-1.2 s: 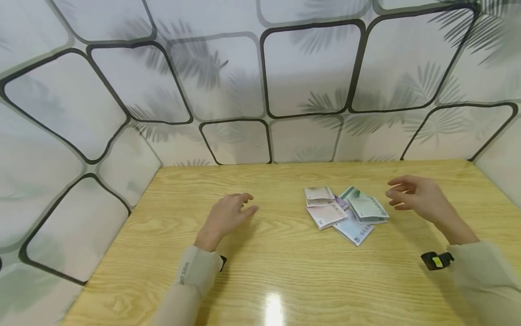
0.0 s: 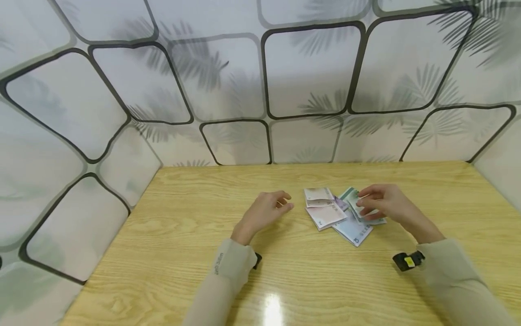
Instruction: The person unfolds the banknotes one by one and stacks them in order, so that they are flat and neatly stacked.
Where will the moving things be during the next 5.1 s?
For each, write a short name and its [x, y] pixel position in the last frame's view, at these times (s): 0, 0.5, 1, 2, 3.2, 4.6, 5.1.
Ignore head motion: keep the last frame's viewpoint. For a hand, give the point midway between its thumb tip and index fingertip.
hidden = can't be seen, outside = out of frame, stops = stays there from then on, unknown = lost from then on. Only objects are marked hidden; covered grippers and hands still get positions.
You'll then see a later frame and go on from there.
pink 100 banknote: [326, 216] [326, 216] [326, 216] [326, 214] [330, 210] [327, 209] [324, 204]
left hand: [291, 202] [300, 205] [304, 206] [319, 215] [322, 214] [303, 202] [296, 198]
right hand: [357, 200] [350, 205] [346, 207] [342, 206] [340, 205] [348, 205] [349, 204]

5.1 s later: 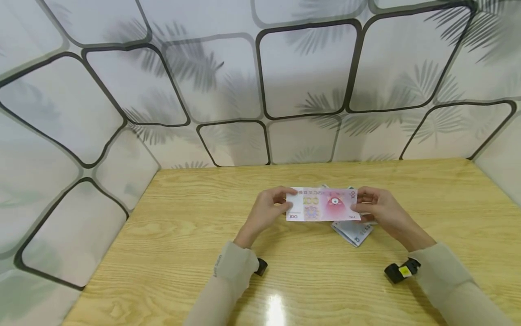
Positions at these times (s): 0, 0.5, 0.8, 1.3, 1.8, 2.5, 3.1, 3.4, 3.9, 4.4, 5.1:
pink 100 banknote: [323, 205] [323, 208] [323, 207] [314, 207] [303, 210] [288, 217] [280, 222] [275, 226] [274, 236] [273, 240] [280, 239]
left hand: [295, 199] [292, 198] [290, 199] [281, 199] [271, 203] [258, 208] [250, 212] [247, 216] [247, 226] [246, 230] [249, 216]
right hand: [349, 204] [349, 208] [350, 206] [343, 204] [336, 206] [318, 214] [308, 220] [302, 224] [301, 235] [300, 238] [312, 225]

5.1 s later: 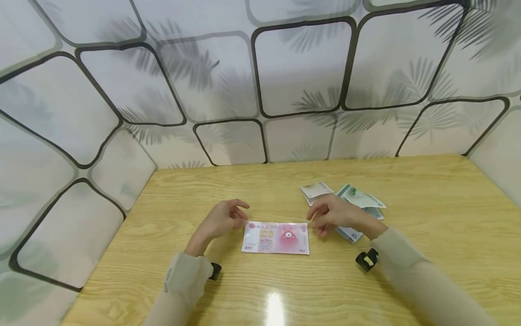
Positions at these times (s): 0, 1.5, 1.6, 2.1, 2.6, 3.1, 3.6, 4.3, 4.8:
left hand: [247, 214] [277, 201] [279, 201] [290, 199] [299, 199] [306, 199] [308, 195] [305, 186] [307, 186]
right hand: [309, 223] [351, 195] [354, 195] [365, 192] [365, 192] [361, 194] [351, 192] [343, 189] [344, 190]

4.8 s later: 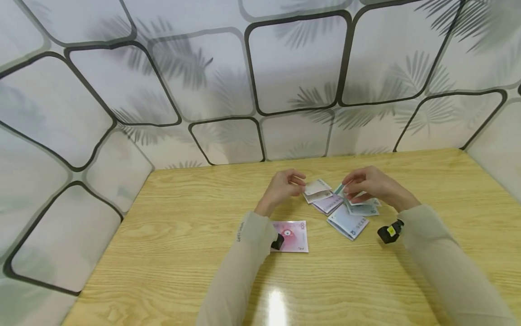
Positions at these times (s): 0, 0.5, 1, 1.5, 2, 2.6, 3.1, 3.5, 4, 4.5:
green 50 banknote: [361, 206] [361, 206] [361, 206] [363, 200] [370, 202] [367, 195] [360, 187] [357, 182] [348, 180] [340, 180]
left hand: [305, 184] [316, 186] [334, 189] [359, 197] [369, 202] [347, 172] [331, 168] [325, 169] [316, 170] [306, 173]
right hand: [342, 187] [365, 184] [375, 188] [375, 193] [374, 195] [374, 195] [375, 191] [379, 184] [375, 180] [369, 179]

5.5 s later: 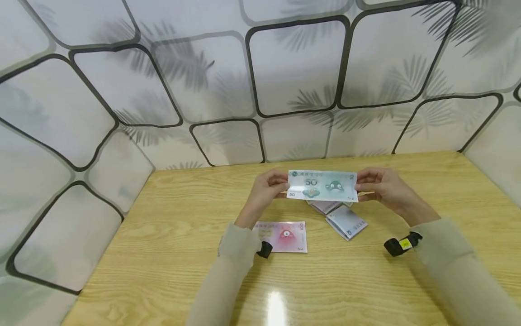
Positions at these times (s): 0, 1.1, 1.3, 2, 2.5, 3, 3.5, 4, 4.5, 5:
green 50 banknote: [322, 186] [307, 193] [305, 194] [295, 200] [289, 205] [283, 211] [280, 216] [278, 220] [278, 226] [277, 232]
left hand: [289, 182] [275, 190] [276, 191] [263, 196] [259, 198] [254, 200] [252, 204] [250, 208] [250, 214] [250, 220]
right hand: [353, 185] [338, 191] [333, 192] [324, 197] [319, 202] [312, 205] [308, 210] [307, 212] [305, 219] [303, 223]

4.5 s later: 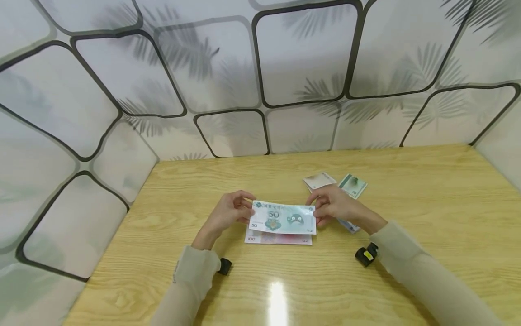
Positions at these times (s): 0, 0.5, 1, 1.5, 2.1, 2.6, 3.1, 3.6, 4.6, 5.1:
green 50 banknote: [282, 218] [282, 224] [278, 229] [285, 229] stops
left hand: [254, 206] [254, 212] [249, 214] [256, 205] [268, 198] [280, 195] [292, 189] [301, 186] [314, 185] [315, 183]
right hand: [310, 211] [308, 215] [308, 213] [329, 193] [342, 190] [342, 186] [343, 184] [341, 184] [338, 185] [335, 183]

